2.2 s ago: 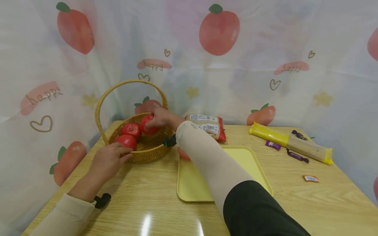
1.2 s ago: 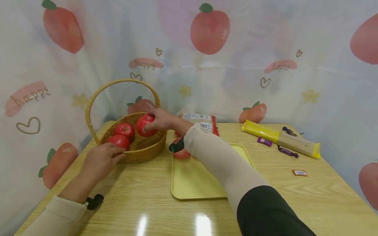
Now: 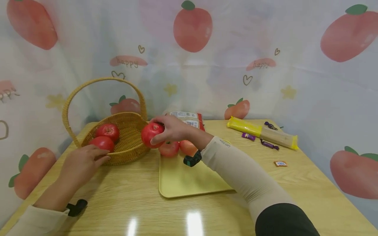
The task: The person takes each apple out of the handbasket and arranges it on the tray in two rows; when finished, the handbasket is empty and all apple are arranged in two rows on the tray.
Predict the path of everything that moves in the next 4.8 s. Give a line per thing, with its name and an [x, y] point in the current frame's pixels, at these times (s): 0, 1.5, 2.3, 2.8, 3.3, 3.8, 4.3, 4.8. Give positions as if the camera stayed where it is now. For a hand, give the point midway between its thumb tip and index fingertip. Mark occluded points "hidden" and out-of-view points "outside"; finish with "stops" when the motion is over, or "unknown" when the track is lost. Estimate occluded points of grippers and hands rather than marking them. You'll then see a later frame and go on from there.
red apple: [153, 135] [168, 171] [169, 170] [165, 171] stops
right hand: [150, 134] [166, 172] [165, 166] [162, 161] [152, 148] [137, 140] [127, 132] [122, 129]

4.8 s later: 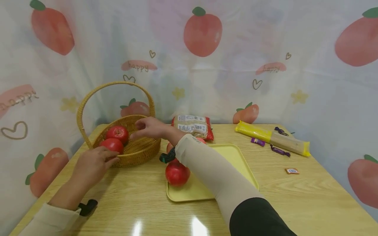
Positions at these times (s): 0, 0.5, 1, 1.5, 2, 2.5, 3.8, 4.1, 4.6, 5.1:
red apple: [118, 135] [118, 135] [118, 135] [118, 135] [118, 135] [117, 134] [124, 126] [126, 126] [132, 124] [143, 122]
right hand: [132, 131] [129, 124] [124, 123] [119, 126] [115, 130] [114, 131] [123, 125] [125, 126] [131, 124] [139, 119]

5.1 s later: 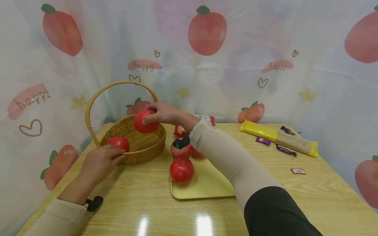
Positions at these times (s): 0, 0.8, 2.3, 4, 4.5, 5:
red apple: [146, 121] [179, 138] [211, 168] [212, 176] [212, 172] [211, 173]
right hand: [142, 118] [175, 134] [203, 160] [205, 167] [204, 163] [206, 159]

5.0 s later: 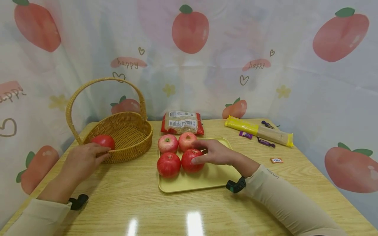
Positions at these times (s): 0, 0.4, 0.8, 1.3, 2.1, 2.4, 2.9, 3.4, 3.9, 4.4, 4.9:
right hand: [192, 154] [191, 150] [187, 148] [176, 144] [153, 138] [144, 137] [126, 133] [114, 130] [108, 129] [105, 130] [100, 132]

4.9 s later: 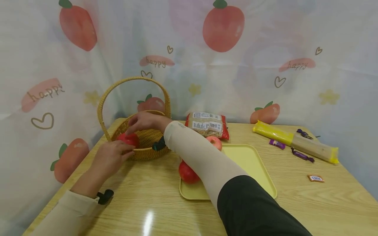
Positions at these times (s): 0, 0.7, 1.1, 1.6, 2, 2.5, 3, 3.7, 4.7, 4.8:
red apple: [128, 140] [128, 140] [129, 140] [130, 140] [131, 141] [134, 139] [137, 136] [145, 128] [158, 127] [159, 128]
right hand: [126, 130] [125, 139] [123, 138] [122, 141] [125, 142] [128, 141] [132, 137] [141, 125] [156, 124] [157, 124]

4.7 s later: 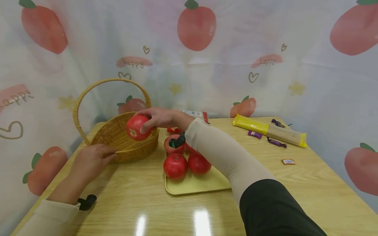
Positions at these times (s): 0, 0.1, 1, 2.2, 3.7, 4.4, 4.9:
red apple: [139, 127] [140, 128] [162, 128] [203, 135] [222, 151] [221, 156] [221, 156]
right hand: [136, 124] [137, 124] [158, 126] [201, 133] [221, 153] [218, 160] [218, 157]

